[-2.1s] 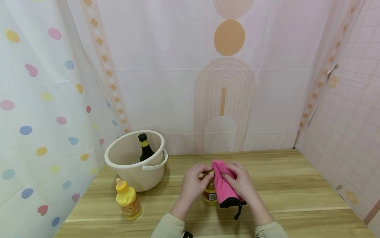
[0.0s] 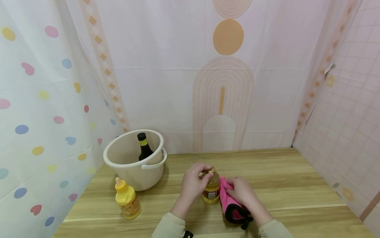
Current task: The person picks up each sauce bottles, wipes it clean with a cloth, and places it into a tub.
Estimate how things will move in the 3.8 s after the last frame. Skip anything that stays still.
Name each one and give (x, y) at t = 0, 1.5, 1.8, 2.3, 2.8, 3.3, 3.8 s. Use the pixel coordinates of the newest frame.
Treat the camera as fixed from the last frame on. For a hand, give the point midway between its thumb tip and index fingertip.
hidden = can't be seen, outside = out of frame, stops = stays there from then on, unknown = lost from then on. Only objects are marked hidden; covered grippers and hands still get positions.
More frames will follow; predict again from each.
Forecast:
pink cloth with black trim: (230, 203) (223, 186) (225, 188) (227, 191) (227, 193) (228, 200) (230, 204)
right hand: (217, 188) (210, 171) (211, 174) (214, 176) (215, 178) (214, 186) (215, 189)

